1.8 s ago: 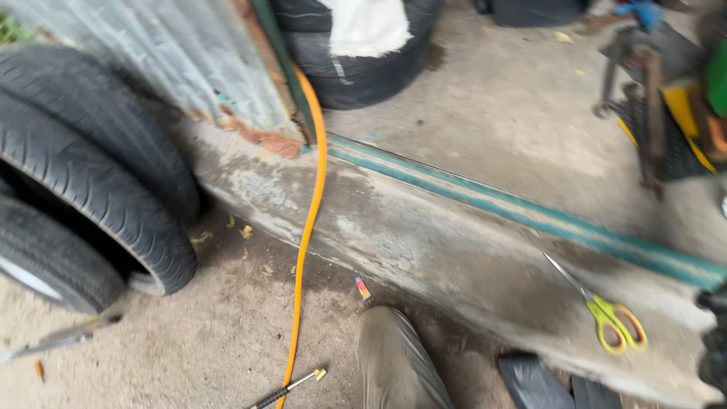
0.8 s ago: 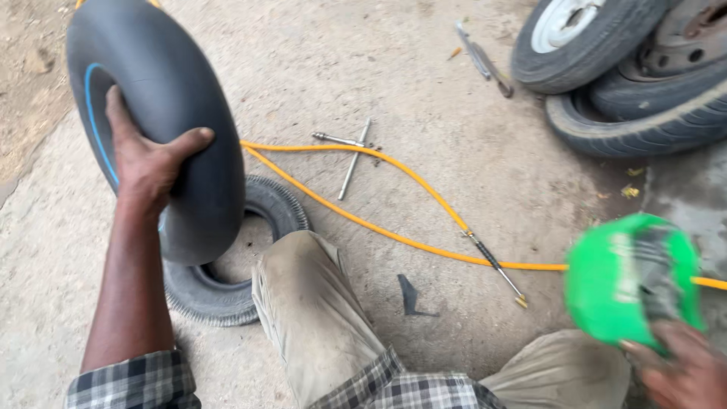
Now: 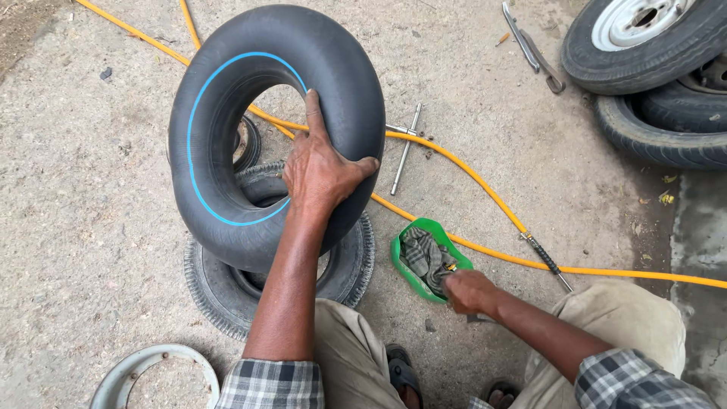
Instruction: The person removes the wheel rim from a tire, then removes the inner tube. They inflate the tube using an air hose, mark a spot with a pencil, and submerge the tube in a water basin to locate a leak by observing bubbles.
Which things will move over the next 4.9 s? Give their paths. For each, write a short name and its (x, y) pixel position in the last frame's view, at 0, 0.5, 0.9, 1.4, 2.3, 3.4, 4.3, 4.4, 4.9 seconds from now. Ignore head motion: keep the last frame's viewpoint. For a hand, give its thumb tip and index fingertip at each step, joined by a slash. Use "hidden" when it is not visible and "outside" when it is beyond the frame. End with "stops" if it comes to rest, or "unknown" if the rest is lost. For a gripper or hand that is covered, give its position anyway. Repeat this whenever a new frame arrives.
black inner tube with blue stripe: (276, 136) (282, 161) (277, 182) (282, 182) (279, 182) (282, 188) (309, 154) (327, 145) (387, 165)
green plastic tool container: (431, 260) (448, 255) stops
grey checked rag: (426, 257) (454, 235) (500, 193) stops
left hand: (371, 166)/(301, 91) (378, 193)/(308, 120) (366, 223)/(306, 144) (370, 225)/(314, 149) (370, 224)/(315, 149) (379, 223)/(326, 150) (375, 201)/(284, 123) (379, 194)/(280, 118) (409, 193)/(333, 139)
right hand: (445, 295)/(444, 290) (480, 227)/(466, 209) (446, 253)/(439, 247) (419, 275)/(408, 272) (413, 284)/(410, 282) (406, 273)/(409, 274) (407, 269)/(407, 265) (411, 261)/(410, 254) (471, 201)/(465, 180)

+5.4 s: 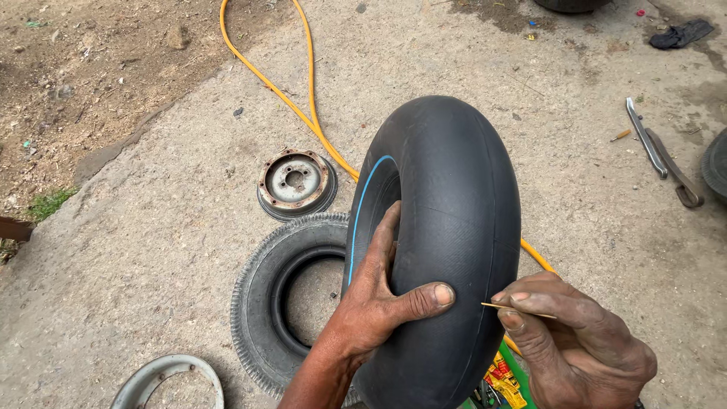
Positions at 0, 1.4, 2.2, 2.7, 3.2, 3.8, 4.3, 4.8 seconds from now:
black inner tube with blue stripe: (434, 250) (440, 253) (435, 242) (451, 264) (451, 243) (449, 252) (456, 263) (448, 251)
thin wooden marking stick: (518, 310) (508, 303) (489, 268) (445, 167) (448, 85) hidden hidden hidden
left hand: (449, 291)/(400, 213) (473, 290)/(412, 207) (441, 252)/(398, 193) (395, 235)/(415, 207) (402, 243)/(437, 210) (398, 240)/(422, 180) (384, 211)/(447, 194) (399, 211)/(448, 189)
right hand: (511, 308)/(524, 293) (487, 300)/(501, 293) (494, 301)/(508, 255) (514, 266)/(500, 223) (481, 230)/(466, 194) (439, 313)/(435, 264) (447, 355)/(439, 304) (450, 372)/(445, 317)

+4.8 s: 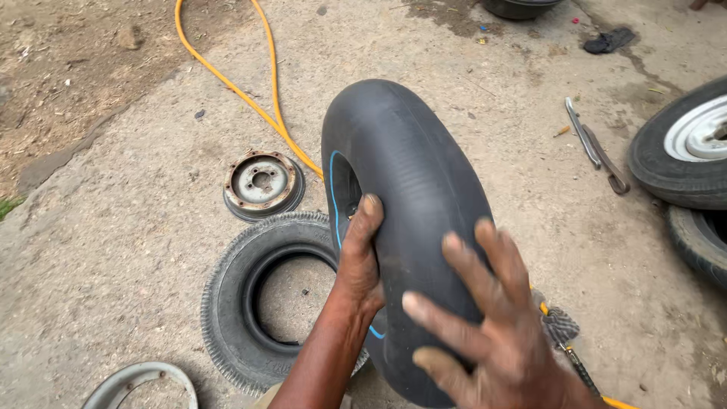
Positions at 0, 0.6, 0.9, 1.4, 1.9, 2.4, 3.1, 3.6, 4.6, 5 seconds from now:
black inner tube with blue stripe: (409, 239) (394, 236) (423, 254) (372, 203) (310, 225) outside outside outside outside (513, 1)
thin wooden marking stick: hidden hidden hidden hidden (440, 364) outside hidden hidden hidden hidden
left hand: (363, 203)/(408, 183) (348, 193)/(388, 177) (405, 232)/(408, 194) (381, 222)/(373, 189) (307, 240)/(315, 224) (121, 364)/(217, 325) (398, 86)/(346, 126) (573, 34)/(533, 60) (488, 13)/(473, 20) (514, 37)/(505, 26)
right hand: (413, 344)/(407, 296) (396, 371)/(397, 326) (444, 308)/(462, 233) (500, 320)/(507, 275) outside/(514, 391) outside outside outside outside outside/(542, 19)

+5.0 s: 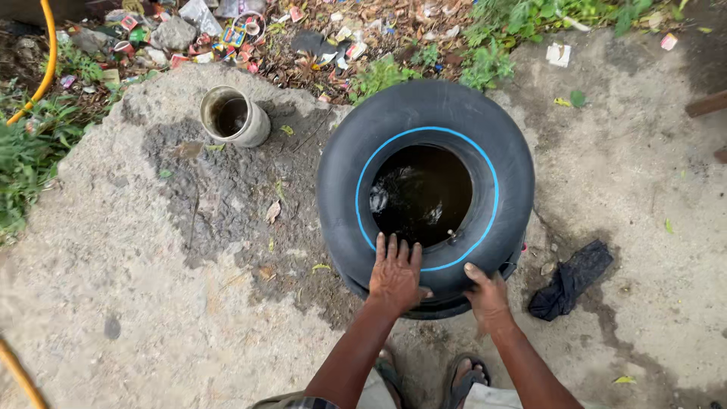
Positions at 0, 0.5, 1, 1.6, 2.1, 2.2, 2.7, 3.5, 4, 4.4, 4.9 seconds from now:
black inner tube with blue stripe: (425, 193) (431, 179) (427, 180) (423, 188) (419, 188) (418, 187) (383, 193) (345, 169) (333, 169) stops
left hand: (428, 291)/(417, 242) (423, 263)/(416, 224) (437, 278)/(426, 228) (432, 279)/(423, 233) (430, 277)/(421, 232) (429, 275)/(420, 232) (412, 279)/(401, 232) (374, 280)/(366, 224) (362, 283)/(358, 224) (371, 285)/(360, 221) (373, 274)/(364, 224)
right hand: (461, 250)/(473, 236) (453, 263)/(449, 220) (451, 261)/(448, 220) (446, 259)/(439, 224) (445, 250)/(436, 221) (444, 251)/(436, 222) (427, 250)/(423, 216) (396, 250)/(396, 220) (380, 256)/(379, 235) (379, 258)/(378, 230) (376, 249)/(376, 226)

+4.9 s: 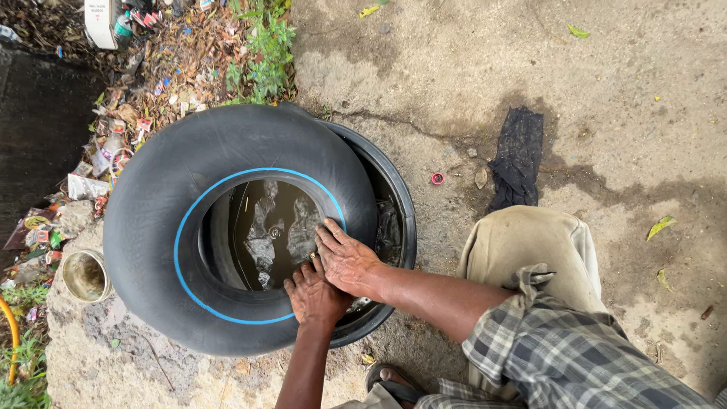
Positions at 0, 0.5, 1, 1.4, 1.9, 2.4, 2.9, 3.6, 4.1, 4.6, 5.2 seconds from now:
black inner tube with blue stripe: (240, 229) (248, 228) (256, 182) (240, 182) (185, 188) (187, 194) (165, 212) (174, 208) (182, 220) (199, 223) (214, 216)
left hand: (353, 290)/(314, 252) (307, 334)/(276, 266) (310, 316)/(269, 243) (247, 284)/(224, 208) (177, 252)/(176, 184) (180, 249)/(180, 186) (160, 270)/(171, 183) (162, 261)/(173, 191) (158, 272)/(182, 208) (161, 277)/(188, 203) (172, 273)/(202, 198)
right hand: (331, 271)/(319, 249) (336, 144)/(342, 133) (349, 227)/(308, 184) (339, 272)/(307, 188) (358, 170)/(352, 164) (373, 188)/(373, 195) (63, 140)/(114, 149) (316, 354)/(250, 313) (269, 348)/(187, 295) (239, 122)/(216, 92) (388, 197)/(383, 198)

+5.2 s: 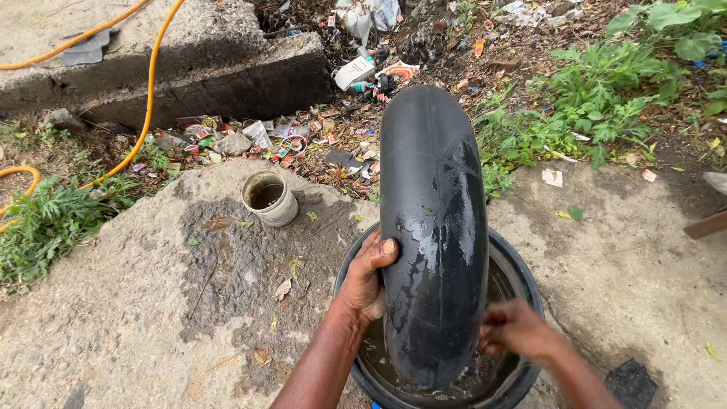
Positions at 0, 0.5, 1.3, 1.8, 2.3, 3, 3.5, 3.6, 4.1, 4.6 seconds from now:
right hand: (483, 331)/(476, 329) (490, 243)/(466, 239) (489, 291)/(480, 262) (470, 353)/(462, 309) (465, 359)/(462, 314) (457, 353)/(456, 309) (456, 348)/(459, 310) (455, 346)/(462, 311) (484, 319)/(483, 309) (517, 302)/(504, 298)

